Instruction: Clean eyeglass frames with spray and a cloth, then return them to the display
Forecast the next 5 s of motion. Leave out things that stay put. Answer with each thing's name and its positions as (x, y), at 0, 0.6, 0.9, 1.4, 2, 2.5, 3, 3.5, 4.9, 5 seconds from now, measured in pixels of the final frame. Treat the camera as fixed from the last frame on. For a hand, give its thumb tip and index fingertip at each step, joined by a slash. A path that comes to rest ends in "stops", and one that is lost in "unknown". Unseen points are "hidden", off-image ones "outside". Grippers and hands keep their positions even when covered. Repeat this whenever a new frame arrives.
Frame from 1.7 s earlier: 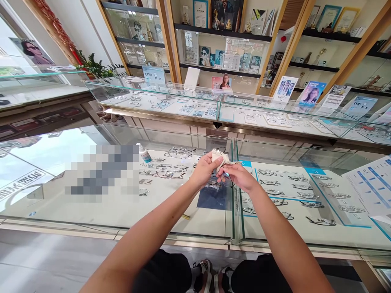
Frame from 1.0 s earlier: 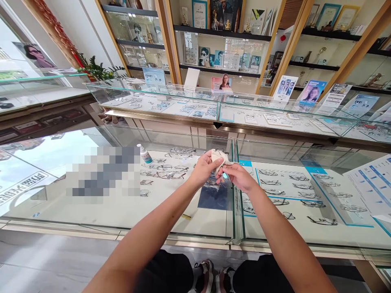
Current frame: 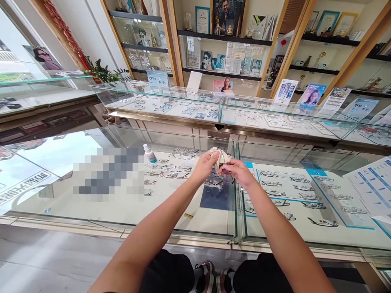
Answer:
cream cleaning cloth: (221, 159) (213, 155) (218, 155) (217, 157) (216, 156) (215, 156) (223, 168) stops
thin dark-rimmed eyeglasses: (222, 167) (215, 171) (221, 165) (220, 166) (218, 170) (217, 170) (236, 151) (231, 160) (229, 154) (228, 154)
left hand: (220, 152)/(223, 159) (216, 148)/(217, 156) (222, 155)/(222, 154) (216, 150)/(221, 157) (216, 149)/(223, 156) (215, 147)/(218, 155) (224, 156)/(227, 166) (226, 158)/(230, 168) (233, 162)/(230, 164) (231, 159)/(227, 165)
right hand: (223, 165)/(221, 168) (216, 164)/(215, 167) (222, 163)/(223, 165) (221, 164)/(221, 167) (219, 163)/(219, 166) (216, 165)/(216, 168) (237, 152)/(236, 154) (233, 154)/(231, 156) (229, 156)/(229, 158) (228, 156)/(228, 159)

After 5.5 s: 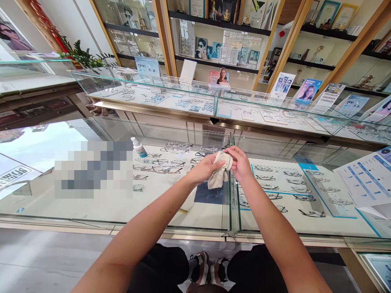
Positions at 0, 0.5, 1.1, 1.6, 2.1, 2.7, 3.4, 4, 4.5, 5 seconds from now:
cream cleaning cloth: (220, 169) (217, 166) (216, 166) (221, 163) (218, 165) (238, 197) (232, 203) stops
thin dark-rimmed eyeglasses: (227, 155) (224, 149) (223, 150) (227, 147) (235, 149) (246, 136) (224, 148) (218, 152) (218, 144) (238, 100)
left hand: (227, 160)/(231, 160) (224, 152)/(224, 161) (223, 152)/(223, 160) (229, 159)/(228, 162) (221, 149)/(222, 161) (244, 187)/(243, 186) (222, 157)/(215, 136) (221, 155)/(216, 141) (217, 144)/(205, 133) (234, 110)/(211, 84)
right hand: (227, 149)/(228, 153) (223, 151)/(224, 155) (222, 151)/(222, 155) (227, 148)/(226, 152) (240, 142)/(239, 145) (248, 139)/(247, 142) (233, 151)/(234, 156) (235, 149)/(233, 149) (231, 150)/(238, 136) (260, 116)/(275, 98)

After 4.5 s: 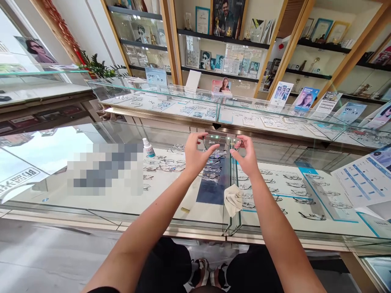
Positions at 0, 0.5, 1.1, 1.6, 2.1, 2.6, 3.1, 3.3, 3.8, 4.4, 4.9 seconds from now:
thin dark-rimmed eyeglasses: (220, 144) (236, 106) (239, 108) stops
left hand: (219, 144)/(208, 135) (233, 113)/(215, 94) (227, 116)/(217, 96) (227, 114)/(218, 94) (228, 114)/(212, 95) (228, 114)/(212, 99) (229, 115)/(212, 98) (229, 114)/(212, 98) (229, 116)/(216, 96) (230, 117)/(219, 98) (232, 117)/(220, 98)
right hand: (232, 150)/(238, 138) (254, 118)/(265, 104) (252, 121)/(262, 108) (254, 120)/(264, 107) (254, 120)/(264, 107) (254, 120)/(264, 108) (254, 121)/(262, 108) (254, 121)/(263, 108) (256, 120)/(266, 106) (257, 121)/(265, 105) (254, 122)/(263, 108)

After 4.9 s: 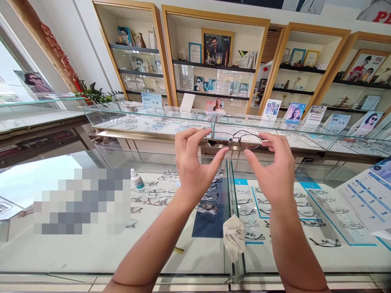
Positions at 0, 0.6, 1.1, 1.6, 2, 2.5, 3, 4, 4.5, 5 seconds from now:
thin dark-rimmed eyeglasses: (234, 139) (231, 139) (228, 140) (224, 137) (221, 156) (215, 176) (212, 176) (214, 183) (215, 183) (219, 179)
left hand: (226, 148)/(212, 131) (223, 146)/(208, 129) (223, 145)/(204, 130) (219, 143)/(202, 129) (212, 163)/(197, 151) (212, 178)/(201, 168) (211, 178)/(202, 168) (217, 187)/(214, 174) (217, 188)/(212, 170) (222, 186)/(221, 188)
right hand: (250, 151)/(258, 136) (249, 151)/(255, 136) (246, 151)/(250, 136) (245, 151)/(248, 134) (251, 162)/(246, 157) (236, 173)/(233, 171) (233, 174)/(227, 173) (223, 185)/(223, 187) (223, 184)/(223, 186) (223, 184)/(220, 185)

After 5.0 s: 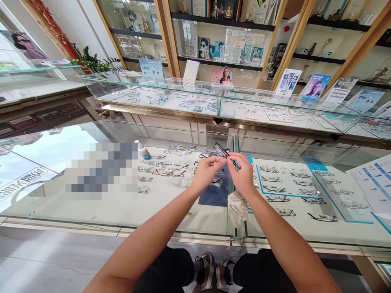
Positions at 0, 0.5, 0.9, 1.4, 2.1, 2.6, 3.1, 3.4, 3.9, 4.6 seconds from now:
thin dark-rimmed eyeglasses: (225, 155) (219, 154) (198, 148) (181, 157) (185, 152) (185, 152) hidden hidden hidden hidden
eyeglasses with plastic-sleeved temples: hidden hidden hidden hidden hidden (184, 147) (185, 146) (196, 139) (227, 150) (230, 155)
left hand: (228, 161)/(226, 164) (218, 156)/(215, 158) (191, 149)/(190, 151) (172, 155)/(174, 156) (172, 159)/(174, 158) (177, 152)/(178, 151) (177, 146)/(177, 146) (191, 140)/(190, 141) (225, 150)/(223, 152) (228, 158)/(225, 160)
right hand: (229, 160)/(226, 161) (234, 157)/(240, 164) (256, 148)/(262, 160) (257, 147)/(260, 160) (255, 147)/(259, 160) (255, 148)/(258, 161) (254, 148)/(258, 161) (253, 148)/(256, 160) (252, 148)/(250, 158) (231, 157)/(233, 160)

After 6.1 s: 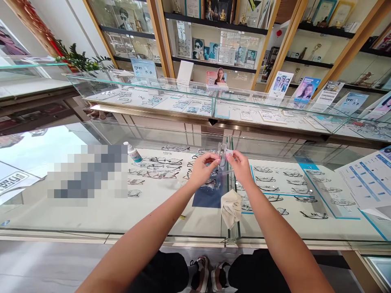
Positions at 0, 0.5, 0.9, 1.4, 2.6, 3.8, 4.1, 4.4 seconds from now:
eyeglasses with plastic-sleeved temples: (223, 158) (224, 159) (224, 156) (225, 153) (223, 151) (231, 149) (231, 148) (237, 145)
small white spray bottle: (134, 153) (134, 153) (134, 153) (134, 153) (134, 153) (130, 154) (130, 152) (152, 136)
left hand: (222, 160)/(219, 161) (224, 163)/(222, 164) (223, 162)/(221, 164) (220, 159)/(218, 163) (220, 160)/(219, 160) (145, 144)/(128, 146) (145, 145)/(134, 147) (162, 127)/(166, 131)
right hand: (227, 154)/(225, 156) (230, 152)/(234, 155) (225, 158)/(225, 159) (236, 152)/(234, 153) (217, 164)/(215, 161) (227, 159)/(224, 156) (227, 159)/(225, 155) (231, 156)/(228, 155)

